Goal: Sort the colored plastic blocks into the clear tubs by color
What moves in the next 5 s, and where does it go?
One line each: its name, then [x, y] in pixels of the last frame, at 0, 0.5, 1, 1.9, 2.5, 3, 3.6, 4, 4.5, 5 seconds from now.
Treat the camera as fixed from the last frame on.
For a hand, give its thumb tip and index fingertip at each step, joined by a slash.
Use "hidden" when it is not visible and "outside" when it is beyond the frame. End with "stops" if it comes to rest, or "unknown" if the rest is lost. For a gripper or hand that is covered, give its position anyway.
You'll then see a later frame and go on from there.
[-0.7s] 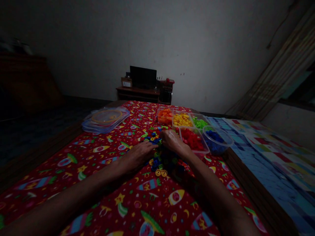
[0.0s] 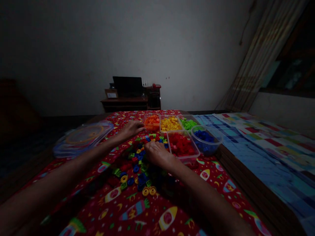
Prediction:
orange plastic block: [143, 127] [141, 121] [145, 118] [151, 116] hidden hidden hidden hidden hidden hidden
left hand: [145, 129]/[144, 131] [143, 122]/[142, 120] [146, 121]/[145, 123] [155, 120]/[148, 120] [147, 122]/[145, 127] [152, 135]/[155, 135] [155, 145]/[155, 143] [177, 190]/[180, 178] [155, 162]/[155, 158] [164, 155]/[169, 143]
right hand: [148, 152]/[146, 151] [148, 152]/[145, 153] [148, 156]/[145, 156] [148, 157]/[145, 155] [148, 157]/[144, 157] [155, 139]/[153, 141] [167, 127]/[166, 130] [166, 128]/[165, 130] [166, 134]/[165, 133] [166, 135]/[165, 133]

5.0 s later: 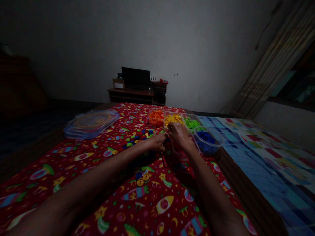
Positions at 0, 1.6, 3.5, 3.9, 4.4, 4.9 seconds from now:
orange plastic block: hidden hidden [162, 137] [158, 117] hidden hidden
left hand: [165, 149]/[171, 139] [149, 148]/[152, 149] [164, 139]/[157, 145] [160, 114]/[155, 122] [141, 126]/[135, 132] [135, 138]/[137, 135]
right hand: [169, 130]/[168, 129] [167, 135]/[162, 136] [169, 131]/[167, 131] [169, 131]/[167, 131] [162, 137]/[159, 138] [158, 145]/[152, 141]

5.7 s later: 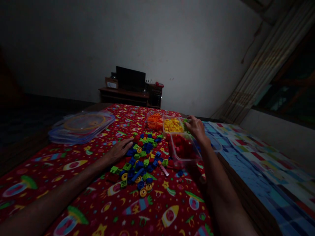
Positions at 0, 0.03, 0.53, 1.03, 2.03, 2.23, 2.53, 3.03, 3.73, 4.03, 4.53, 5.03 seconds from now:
green plastic block: hidden hidden hidden hidden [152, 136] [155, 139] [150, 139] [169, 132] hidden hidden hidden hidden
left hand: [134, 142]/[135, 140] [134, 142]/[135, 140] [134, 142]/[135, 141] [133, 142]/[134, 142] [130, 142]/[134, 133] [131, 142]/[134, 134] [131, 142]/[135, 134] [131, 142]/[134, 134] [131, 142]/[134, 134] [131, 141]/[135, 137] [135, 149]/[140, 147] [141, 142]/[143, 137]
right hand: [185, 123]/[186, 119] [187, 122]/[188, 118] [188, 128]/[186, 125] [186, 121]/[184, 119] [152, 144]/[151, 143] [155, 142]/[151, 140] [149, 143]/[147, 143] [169, 132]/[169, 135] [163, 136]/[163, 140] [156, 146]/[154, 144] [143, 157]/[142, 153] [145, 148]/[143, 143]

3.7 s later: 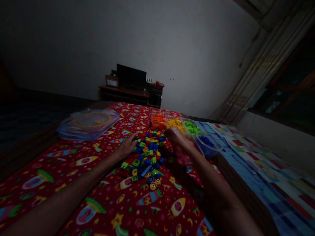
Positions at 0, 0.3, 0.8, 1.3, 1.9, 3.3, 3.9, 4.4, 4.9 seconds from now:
green plastic block: hidden hidden hidden [155, 139] [179, 125] hidden hidden hidden hidden
green plastic block: hidden hidden hidden hidden hidden hidden [159, 140] [155, 140] [148, 144]
green plastic block: hidden hidden hidden hidden hidden hidden [130, 137] [129, 139] [138, 139]
left hand: [138, 140]/[140, 133] [137, 139]/[141, 135] [142, 147]/[146, 145] [150, 140]/[150, 136] [137, 132]/[139, 129] [136, 149]/[139, 148] [134, 140]/[134, 138] [136, 142]/[136, 139] [145, 142]/[145, 138]
right hand: [168, 135]/[167, 139] [161, 144]/[158, 142] [150, 155]/[149, 151] [153, 146]/[150, 141] [178, 128]/[177, 126] [153, 149]/[144, 145] [156, 144]/[155, 142] [156, 145]/[152, 140] [146, 147]/[143, 144]

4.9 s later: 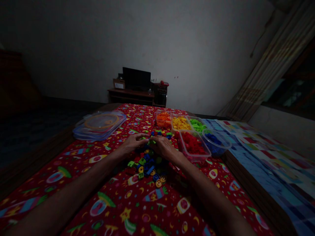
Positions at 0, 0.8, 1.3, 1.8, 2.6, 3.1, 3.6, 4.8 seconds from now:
green plastic block: [143, 138] [134, 136] [134, 137] [138, 140] [139, 139] [139, 140] [138, 140] [143, 137]
left hand: [150, 140]/[150, 137] [139, 137]/[139, 134] [139, 138]/[139, 134] [137, 139]/[140, 134] [137, 139]/[140, 135] [137, 139]/[139, 135] [137, 139]/[140, 136] [140, 136]/[139, 131]
right hand: [151, 145]/[148, 142] [198, 118]/[199, 117] unknown

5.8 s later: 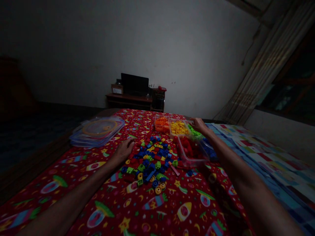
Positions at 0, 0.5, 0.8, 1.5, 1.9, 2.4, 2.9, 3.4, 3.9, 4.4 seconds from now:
green plastic block: hidden hidden hidden hidden hidden [149, 142] [148, 142] [158, 136] hidden hidden
left hand: [134, 143]/[137, 140] [140, 148]/[144, 143] [140, 148]/[143, 144] [145, 148]/[146, 150] [144, 150]/[145, 151] [139, 149]/[143, 151] [139, 149]/[143, 151] [139, 149]/[143, 150] [137, 147]/[143, 140] [135, 147]/[142, 140]
right hand: [189, 123]/[189, 122] [160, 143]/[158, 141] [162, 142]/[161, 142] [152, 150]/[147, 147] [153, 147]/[151, 144] [148, 149]/[145, 150] [147, 149]/[145, 150] [159, 139]/[155, 141] [180, 121]/[179, 120] [159, 145]/[157, 145]

